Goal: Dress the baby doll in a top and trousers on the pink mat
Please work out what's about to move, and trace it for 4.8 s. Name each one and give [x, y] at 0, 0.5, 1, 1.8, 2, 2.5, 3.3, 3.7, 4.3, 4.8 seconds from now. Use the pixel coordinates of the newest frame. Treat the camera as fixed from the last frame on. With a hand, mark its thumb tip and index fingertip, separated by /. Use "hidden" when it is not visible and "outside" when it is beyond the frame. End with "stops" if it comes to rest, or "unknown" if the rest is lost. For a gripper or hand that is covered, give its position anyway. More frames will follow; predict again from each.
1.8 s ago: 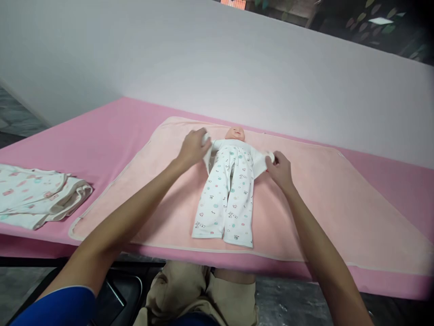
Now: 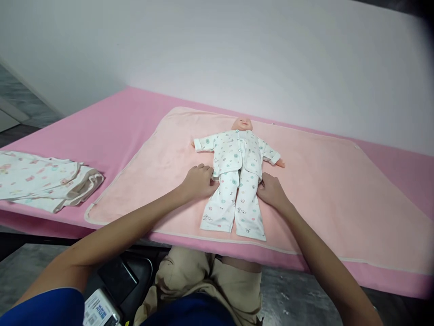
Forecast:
left hand: [216, 179]/[210, 182] [212, 175]/[202, 180] [229, 198]/[225, 191] [234, 160]/[225, 160] [238, 154]/[234, 151] [242, 153]/[237, 155] [241, 153]/[238, 157] [245, 155]/[240, 156] [241, 154]/[239, 153] [240, 142]/[232, 143]
right hand: [256, 184]/[263, 185] [261, 184]/[271, 196] [253, 208]/[249, 187] [247, 163]/[256, 165] [243, 157]/[251, 157] [247, 151]/[249, 156] [241, 155]/[245, 154] [239, 154]/[247, 155] [244, 155]/[247, 152] [246, 142]/[245, 140]

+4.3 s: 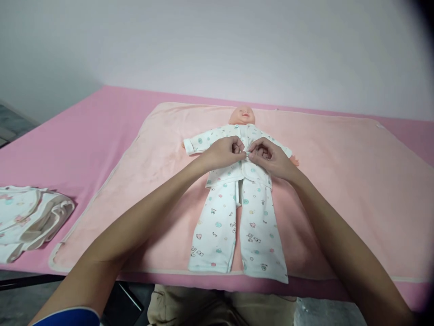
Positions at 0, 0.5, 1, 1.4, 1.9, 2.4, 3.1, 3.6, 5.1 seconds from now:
left hand: [244, 155]/[241, 154] [242, 140]/[232, 143] [245, 136]/[241, 140] [244, 136]/[238, 140] [244, 137]/[240, 141] [245, 138]/[239, 141] [246, 136]/[231, 142] [246, 133]/[230, 141] [244, 141]/[238, 139]
right hand: [248, 156]/[251, 152] [250, 139]/[247, 136] [247, 137]/[249, 135] [245, 139]/[252, 137] [244, 140]/[250, 137] [243, 141]/[253, 139] [247, 139]/[248, 137] stops

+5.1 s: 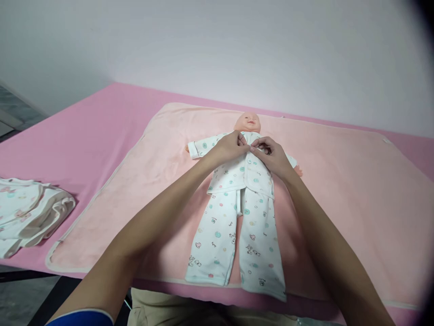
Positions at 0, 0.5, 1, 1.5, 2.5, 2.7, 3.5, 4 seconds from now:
left hand: [250, 149]/[244, 146] [242, 141]/[242, 136] [246, 133]/[248, 134] [251, 132]/[251, 135] [250, 131]/[249, 131] [249, 132]/[248, 132] [249, 133]/[246, 133] [246, 132]/[239, 131]
right hand: [251, 149]/[253, 147] [252, 144]/[255, 143] [252, 133]/[253, 132] [249, 135]/[254, 134] [252, 136]/[255, 131] [252, 134]/[255, 130] [250, 134]/[254, 132] [254, 136]/[259, 136]

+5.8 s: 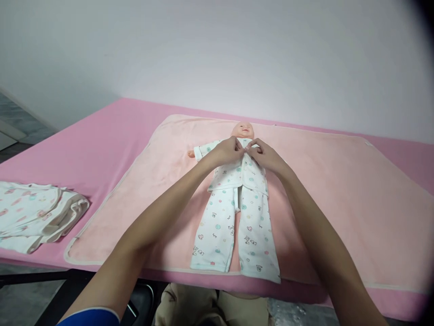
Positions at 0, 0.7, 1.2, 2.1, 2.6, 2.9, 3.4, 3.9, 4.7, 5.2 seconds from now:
white patterned baby top: [240, 166] [243, 167] [242, 168] [240, 168] [240, 167] [240, 167] [238, 167] [239, 170] [210, 164] [203, 169]
white patterned baby trousers: [237, 226] [237, 226] [237, 226] [237, 226] [237, 226] [237, 226] [237, 226] [237, 226] [237, 226] [236, 217]
left hand: [245, 155]/[240, 153] [246, 153]/[239, 154] [246, 151]/[236, 153] [243, 145]/[232, 146] [242, 141]/[233, 143] [244, 142]/[232, 143] [246, 141]/[235, 142] [243, 141]/[242, 144] [195, 156]/[194, 164] [239, 162]/[229, 154]
right hand: [246, 148]/[249, 152] [243, 153]/[248, 155] [244, 154]/[247, 155] [253, 135]/[253, 147] [242, 139]/[247, 144] [242, 139]/[246, 143] [248, 138]/[250, 142] [249, 140]/[246, 145] [292, 170]/[299, 177] [257, 162]/[262, 156]

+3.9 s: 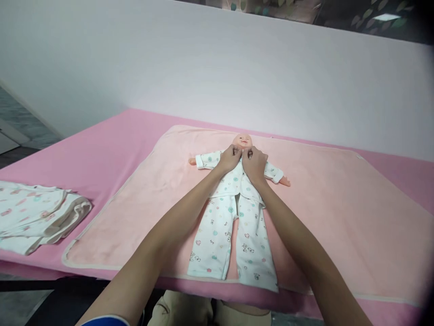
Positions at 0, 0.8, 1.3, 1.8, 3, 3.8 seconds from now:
white patterned baby top: [238, 177] [215, 167] [206, 170] stops
white patterned baby trousers: [235, 234] [235, 234] [233, 224] [236, 242] [236, 272] hidden
left hand: [241, 150]/[241, 153] [197, 163]/[195, 170] [238, 169]/[229, 162] [231, 206]/[227, 185] [221, 265]/[214, 237] outside/[225, 292]
right hand: [247, 149]/[245, 154] [287, 179]/[294, 185] [254, 170]/[259, 165] [251, 210]/[259, 199] [251, 269]/[255, 243] unknown

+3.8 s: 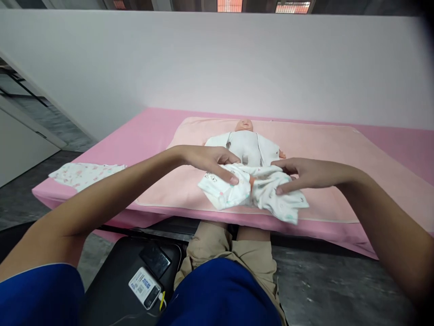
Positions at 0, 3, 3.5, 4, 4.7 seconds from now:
white patterned baby trousers: [252, 189] hidden hidden [264, 132] [220, 116]
left hand: [233, 188]/[233, 182] [316, 82]/[281, 96] [348, 14]/[288, 85] [328, 11]/[295, 42] [219, 34]/[210, 52]

